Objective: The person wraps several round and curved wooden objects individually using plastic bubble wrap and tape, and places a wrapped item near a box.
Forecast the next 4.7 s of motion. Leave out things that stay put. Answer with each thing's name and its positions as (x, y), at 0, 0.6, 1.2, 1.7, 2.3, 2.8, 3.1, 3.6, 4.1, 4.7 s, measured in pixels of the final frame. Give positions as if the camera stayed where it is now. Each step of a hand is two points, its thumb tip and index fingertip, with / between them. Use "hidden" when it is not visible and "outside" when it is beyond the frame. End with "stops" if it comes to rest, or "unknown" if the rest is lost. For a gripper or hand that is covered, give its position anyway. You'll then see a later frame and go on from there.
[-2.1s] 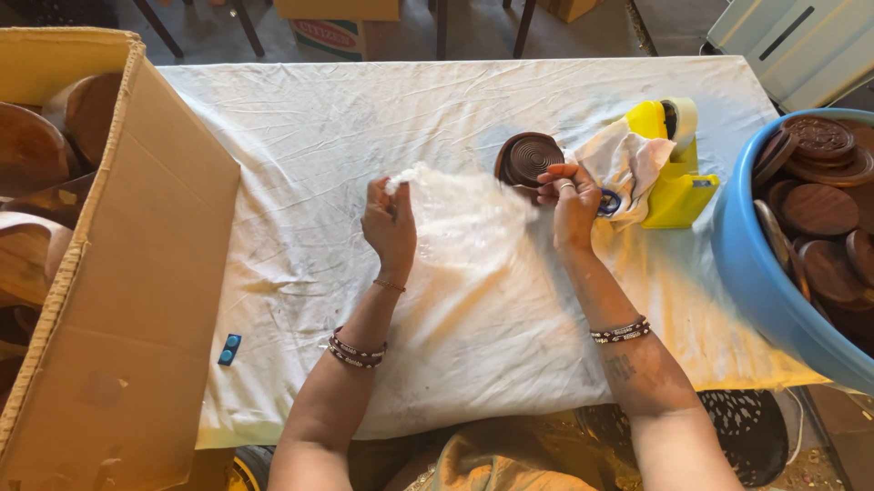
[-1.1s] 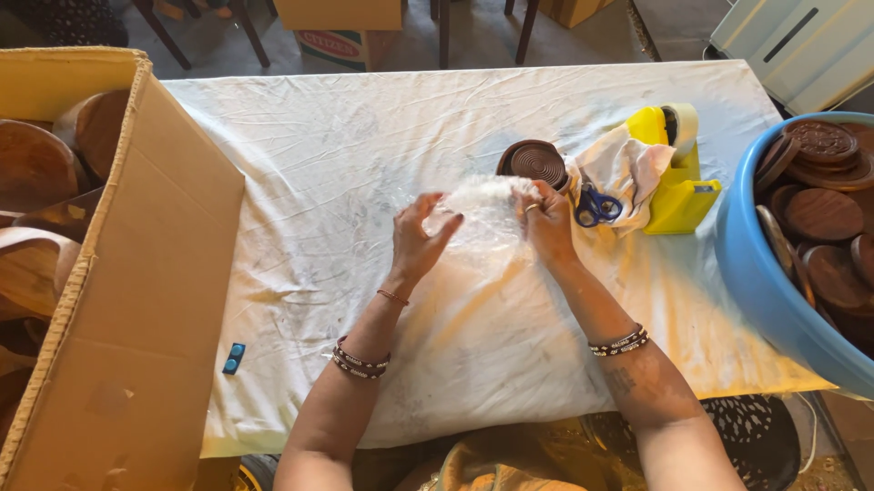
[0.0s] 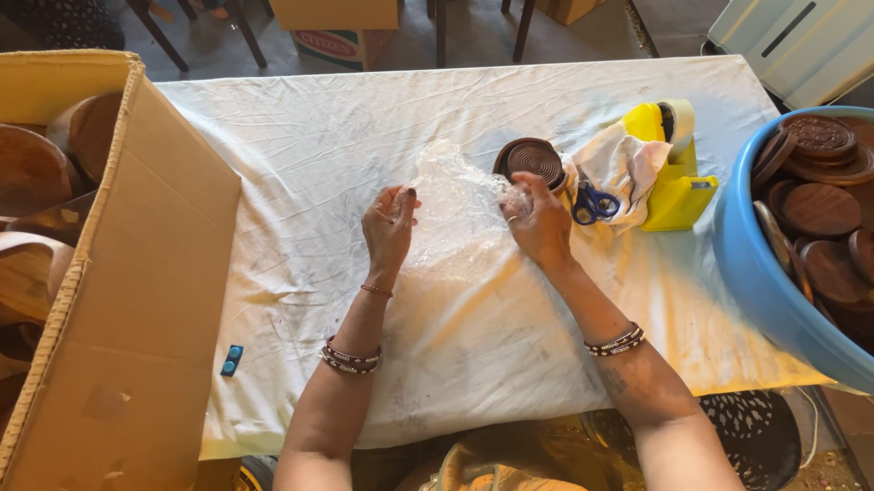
clear bubble wrap sheet: (457, 211) (481, 225) (462, 232) (479, 234) (472, 236) (475, 237) (475, 237) (471, 229) (478, 225) (470, 224)
left hand: (412, 189)/(414, 189) (460, 224)/(469, 218) (436, 204)/(436, 210) (465, 223)/(468, 229) (441, 208)/(445, 206) (460, 224)/(456, 230) (453, 219)/(458, 222) (455, 215)/(454, 216) (465, 227)/(455, 243) (443, 210)/(448, 206)
right hand: (504, 206)/(515, 187) (480, 229)/(481, 214) (475, 231)/(476, 222) (474, 226)/(475, 214) (475, 226)/(476, 223) (482, 219)/(487, 214) (483, 220)/(488, 215) (475, 228)/(476, 205) (487, 217)/(491, 217) (490, 213)/(484, 200)

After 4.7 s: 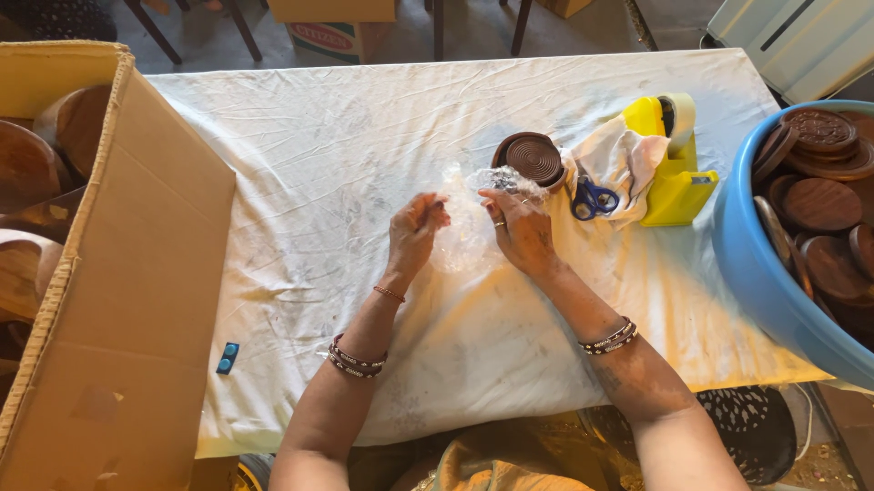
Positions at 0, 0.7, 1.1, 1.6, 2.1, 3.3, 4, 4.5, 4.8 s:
clear bubble wrap sheet: (468, 218) (442, 213) (450, 228) (438, 229) (443, 216) (428, 233) (437, 235) (444, 241) (443, 245)
left hand: (441, 203)/(446, 199) (372, 185)/(363, 189) (461, 235)/(453, 194) (385, 191)/(364, 180) (405, 205)/(399, 182) (373, 186)/(365, 192) (484, 264)/(472, 209) (467, 285)/(442, 203) (467, 296)/(446, 207)
right hand: (489, 207)/(483, 194) (461, 260)/(477, 189) (473, 285)/(466, 209) (483, 290)/(462, 220) (478, 259)/(466, 229) (486, 287)/(459, 234) (488, 287)/(470, 218) (492, 278)/(466, 220) (485, 276)/(468, 227)

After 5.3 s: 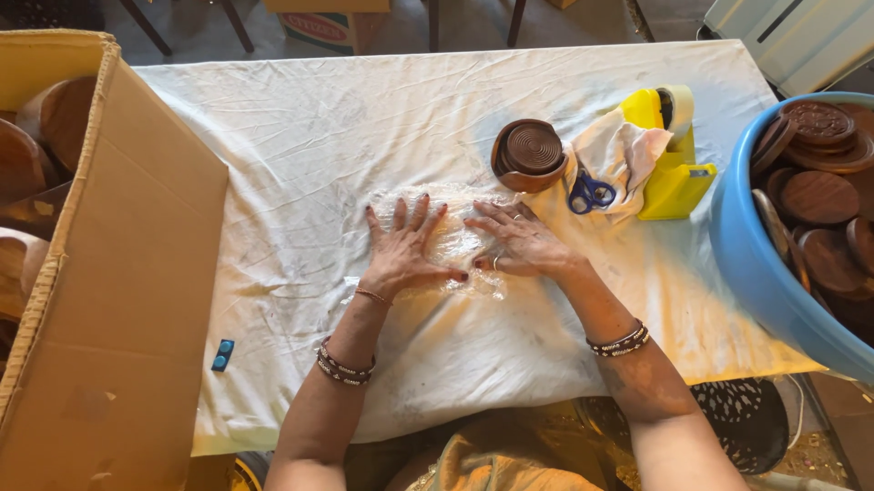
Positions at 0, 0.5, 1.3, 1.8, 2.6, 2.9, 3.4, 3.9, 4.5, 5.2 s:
clear bubble wrap sheet: (444, 241) (453, 229) (441, 234) (430, 237) (422, 236) (424, 236) (415, 231) (442, 208) (438, 216) (449, 216)
round wooden coaster set in holder: (529, 155) (529, 155) (533, 156) (526, 185) (496, 191) (498, 186) (517, 170) (531, 157) (490, 176) (539, 167)
left hand: (468, 285)/(441, 206) (464, 237)/(461, 202) (475, 257)/(475, 221) (468, 260)/(463, 212) (460, 264)/(453, 208) (461, 265)/(456, 206) (473, 261)/(458, 205) (496, 216)/(475, 176) (502, 236)/(515, 216) (517, 221)/(497, 199)
right hand: (476, 265)/(468, 220) (500, 204)/(498, 186) (529, 183)/(542, 176) (543, 182)/(560, 177) (518, 186)/(520, 179) (520, 189)/(527, 176) (543, 177)/(541, 168) (557, 172)/(566, 154) (511, 191)/(521, 165) (546, 176)/(579, 164)

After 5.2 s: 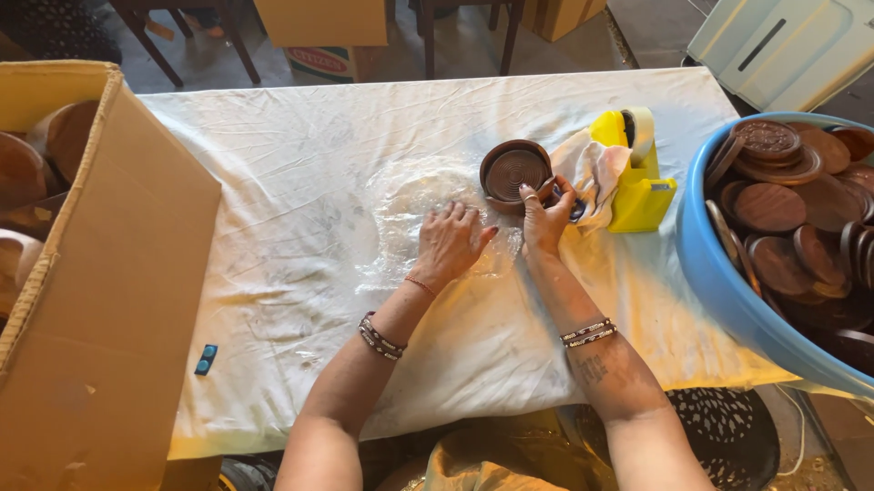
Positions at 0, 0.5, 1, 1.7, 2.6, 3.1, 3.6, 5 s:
clear bubble wrap sheet: (430, 225) (423, 232) (422, 226) (426, 230) (427, 229) (431, 228) (447, 217) (442, 210)
round wooden coaster set in holder: (516, 177) (475, 179) (479, 181) (447, 207) (451, 207) (451, 207) (453, 204) (457, 213)
left hand: (495, 229)/(477, 209) (498, 256)/(501, 227) (505, 278)/(494, 265) (500, 294)/(502, 291) (473, 286)/(476, 268) (485, 287)/(488, 282) (465, 233)/(466, 228) (450, 224)/(444, 221)
right hand: (525, 186)/(556, 175) (500, 193)/(522, 170) (488, 201)/(517, 169) (464, 216)/(462, 202) (471, 238)/(455, 209) (471, 228)/(458, 207) (535, 212)/(513, 200) (477, 200)/(486, 194)

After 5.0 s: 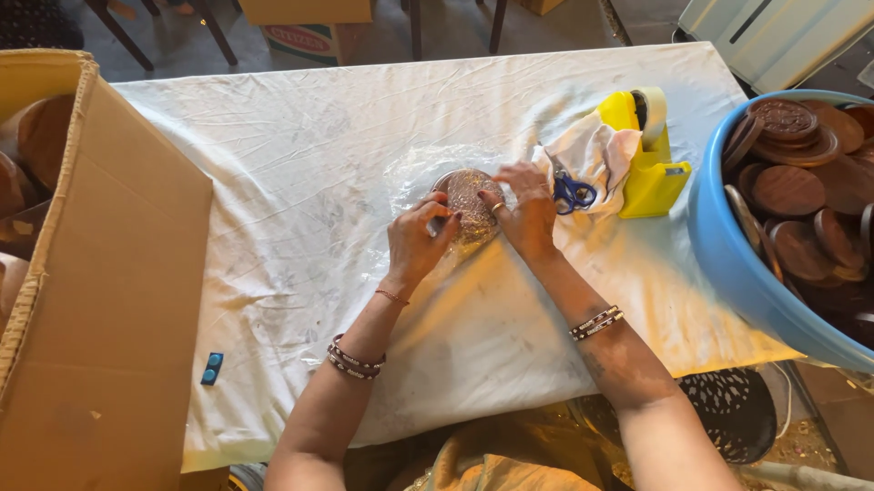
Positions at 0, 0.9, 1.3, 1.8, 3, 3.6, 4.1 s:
clear bubble wrap sheet: (448, 202) (445, 207) (455, 205) (469, 207) (453, 212) (476, 199) (476, 194)
left hand: (456, 217)/(450, 213) (415, 186)/(404, 171) (420, 151)/(409, 157) (473, 192)/(478, 189) (413, 265)/(388, 225) (480, 170)/(474, 166) (482, 169)/(461, 157)
right hand: (484, 191)/(493, 184) (470, 211)/(468, 184) (472, 212)/(469, 187) (473, 209)/(486, 158) (477, 207)/(466, 194) (478, 213)/(476, 196) (479, 207)/(490, 179)

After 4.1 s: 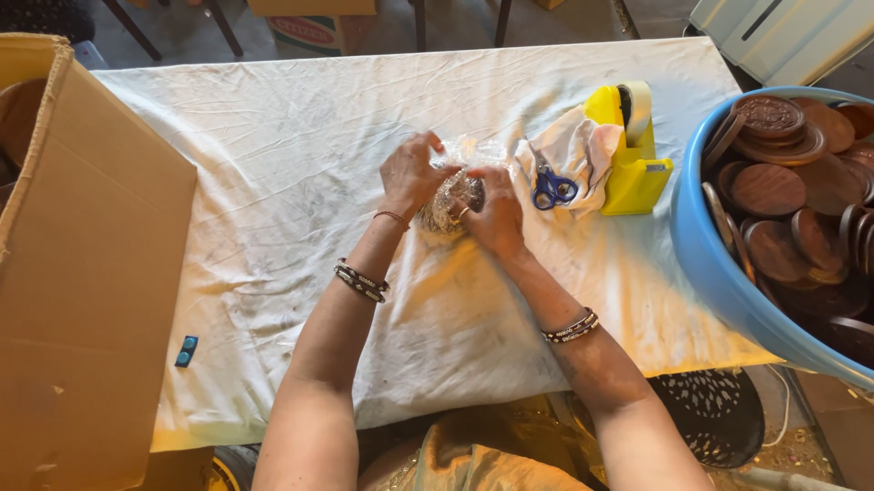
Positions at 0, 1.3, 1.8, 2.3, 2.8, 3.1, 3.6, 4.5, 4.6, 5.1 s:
clear bubble wrap sheet: (453, 191) (447, 213) (450, 225) (450, 225) (438, 226) (442, 228) (449, 224) stops
round wooden coaster set in holder: (448, 203) (444, 225) (448, 229) (449, 230) (439, 231) (442, 232) (447, 228) stops
left hand: (461, 166)/(441, 153) (445, 197)/(447, 165) (435, 196)/(442, 195) (435, 199)/(436, 195) (436, 229)/(420, 183) (446, 237)/(441, 216) (449, 238)/(444, 230) (449, 228)/(438, 222) (447, 227)/(438, 220) (441, 218)/(437, 212)
right hand: (454, 203)/(466, 176) (490, 170)/(491, 158) (446, 212)/(448, 175) (441, 230)/(444, 188) (449, 221)/(445, 211) (458, 218)/(453, 213) (486, 172)/(485, 187) (450, 228)/(451, 210) (450, 224)/(451, 210) (448, 246)/(445, 214)

